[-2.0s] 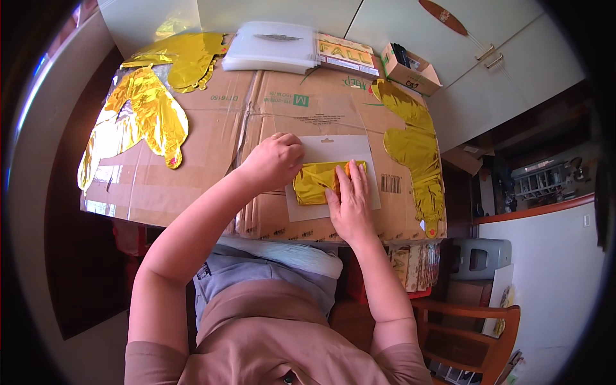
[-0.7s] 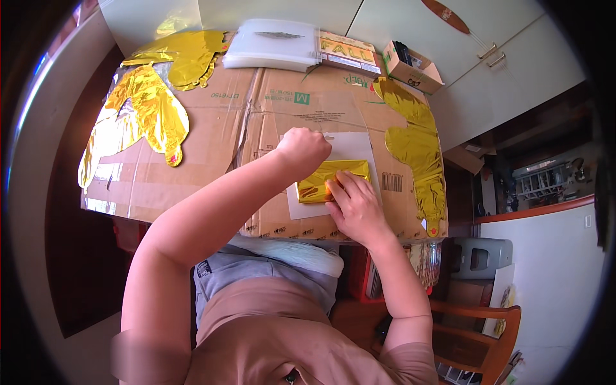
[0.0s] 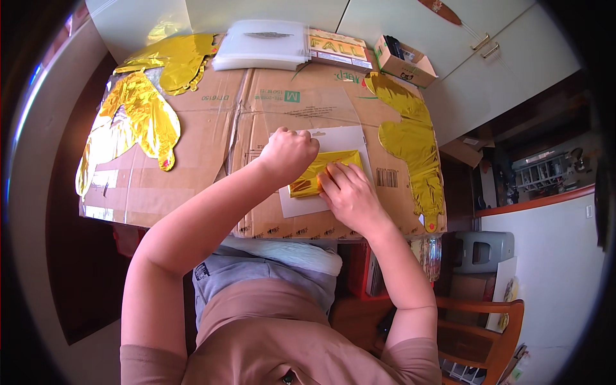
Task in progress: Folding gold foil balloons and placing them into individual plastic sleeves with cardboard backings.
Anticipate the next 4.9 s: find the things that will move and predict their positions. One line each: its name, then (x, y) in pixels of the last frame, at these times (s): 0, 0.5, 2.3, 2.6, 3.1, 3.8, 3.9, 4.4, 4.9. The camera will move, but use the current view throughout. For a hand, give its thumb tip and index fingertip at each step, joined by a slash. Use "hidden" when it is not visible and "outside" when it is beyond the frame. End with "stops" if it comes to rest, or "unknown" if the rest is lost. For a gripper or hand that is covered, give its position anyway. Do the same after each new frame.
folded gold foil balloon: (325, 173) (327, 162) (280, 225) (282, 225) (281, 223) (284, 231) (285, 231) (284, 215) (286, 215)
white cardboard backing: (324, 171) (324, 170) (282, 229) (281, 226) (283, 223) (280, 233) (282, 232) (281, 212) (282, 213)
clear plastic sleeve: (310, 116) (310, 116) (280, 198) (281, 196) (282, 193) (282, 197) (284, 196) (280, 196) (280, 201)
left hand: (297, 158)/(301, 152) (301, 164)/(299, 155) (237, 230)/(260, 224) (234, 223)/(259, 214) (256, 229)/(267, 224) (266, 246)/(272, 233) (267, 244)/(272, 233) (273, 249)/(280, 240) (273, 250)/(282, 241)
right hand: (326, 191)/(325, 175) (327, 179)/(325, 165) (304, 277)/(293, 215) (304, 274)/(296, 214) (305, 274)/(295, 213) (296, 275)/(286, 264) (297, 273)/(286, 263) (295, 252)/(287, 238) (293, 256)/(287, 245)

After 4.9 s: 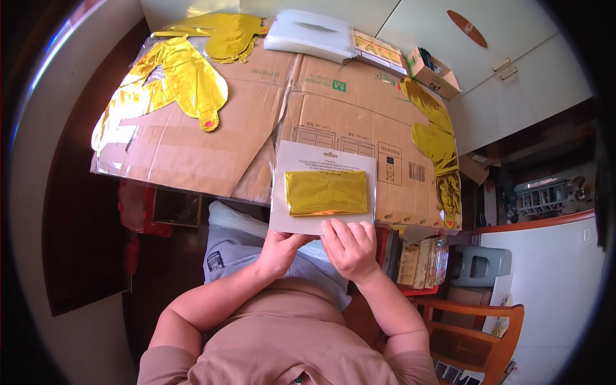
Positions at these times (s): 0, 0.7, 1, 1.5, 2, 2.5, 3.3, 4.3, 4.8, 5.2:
folded gold foil balloon: (327, 193) (324, 181) (320, 177) (322, 174) (325, 172) (327, 170) (324, 175) (327, 179) stops
white cardboard backing: (323, 190) (321, 177) (317, 173) (319, 171) stops
left hand: (309, 227)/(318, 219) (313, 232)/(321, 231) (307, 251)/(312, 251) (301, 218)/(301, 201) (302, 209)/(296, 205) (306, 212)/(300, 205) (307, 211)/(301, 203) (328, 210)/(320, 159) (320, 220)/(313, 167) (319, 219)/(319, 167)
right hand: (328, 234)/(327, 221) (327, 221)/(331, 208) (325, 220)/(341, 191) (337, 209)/(344, 190) (335, 211)/(333, 203) (337, 203)/(335, 187) (320, 199)/(325, 182) (331, 182)/(343, 150) (330, 191)/(347, 154) (336, 192)/(359, 155)

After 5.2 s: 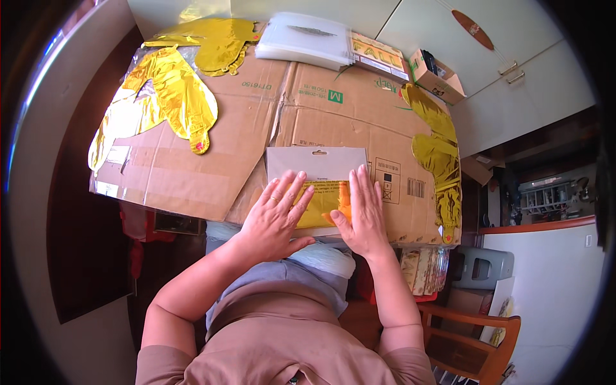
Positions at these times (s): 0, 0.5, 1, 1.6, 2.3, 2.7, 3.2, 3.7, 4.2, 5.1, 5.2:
thin clear straw: hidden hidden hidden hidden hidden hidden hidden hidden (456, 72) (339, 237) (339, 236)
left hand: (313, 240)/(312, 187) (301, 234)/(308, 182) (282, 234)/(304, 192) (310, 245)/(325, 192) (310, 238)/(322, 193) (307, 233)/(326, 192) (306, 230)/(322, 199) (290, 225)/(315, 214) (308, 237)/(325, 200) (307, 226)/(315, 209) (307, 223)/(313, 209)
right hand: (330, 213)/(354, 173) (350, 232)/(362, 201) (340, 242)/(353, 209) (342, 240)/(347, 216) (313, 231)/(331, 189) (338, 234)/(347, 196) (439, 111)/(437, 109) (440, 90)/(438, 89) (466, 81)/(466, 82) (351, 250)/(352, 244) (350, 250)/(352, 244)

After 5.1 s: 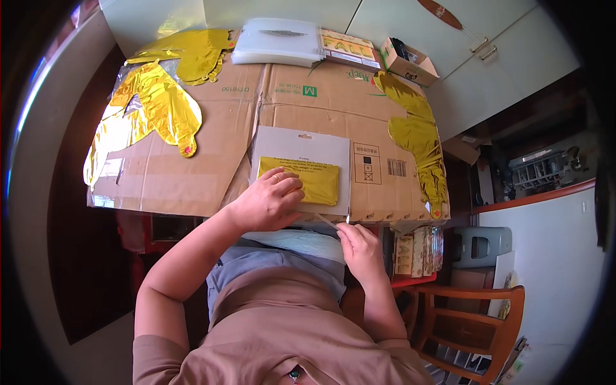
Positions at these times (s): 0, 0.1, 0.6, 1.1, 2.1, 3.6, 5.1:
thin clear straw: (327, 221) (327, 220) (348, 211) (348, 193) (347, 186) (347, 186) hidden
left hand: (295, 213)/(300, 196) (295, 211)/(299, 196) (299, 208)/(296, 201) (297, 212)/(303, 200) (294, 213)/(309, 196) (289, 215)/(308, 198) (235, 256)/(239, 251)
right hand: (340, 232)/(341, 226) (340, 233)/(340, 226) (346, 228)/(351, 220) (346, 218)/(346, 209) (353, 221)/(357, 213) (353, 222)/(358, 219) (332, 220)/(324, 202)

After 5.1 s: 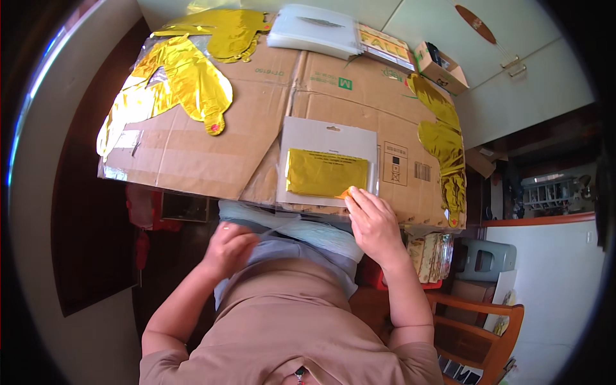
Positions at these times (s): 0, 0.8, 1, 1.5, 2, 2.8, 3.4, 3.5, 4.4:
left hand: (250, 243)/(256, 238) (175, 195)/(172, 193) (170, 194)/(164, 190) (174, 191)/(168, 185) (175, 189)/(165, 181) (158, 190)/(154, 184) (268, 234)/(281, 210) (281, 220)/(299, 197) (282, 205)/(272, 206)

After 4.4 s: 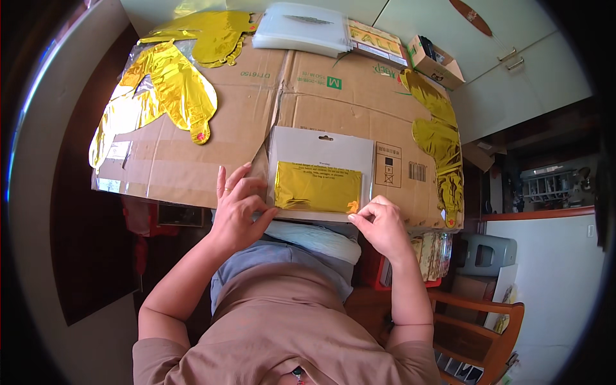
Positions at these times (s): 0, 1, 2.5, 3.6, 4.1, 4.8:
folded gold foil balloon: (319, 188) (318, 187) (317, 198) (339, 209) (336, 224) hidden
white cardboard backing: (321, 175) (320, 176) (320, 183) (346, 193) (343, 205) hidden
clear plastic sleeve: (321, 175) (320, 176) (320, 183) (346, 193) (343, 205) hidden
left hand: (273, 211)/(263, 213) (344, 236)/(358, 195) (284, 213)/(302, 186) (247, 204)/(247, 173) (289, 201)/(285, 173) (258, 196)/(263, 186)
right hand: (352, 217)/(362, 218) (357, 214)/(376, 215) (382, 221)/(392, 216) (371, 235)/(364, 231) (383, 244)/(378, 240) (463, 243)/(468, 249)

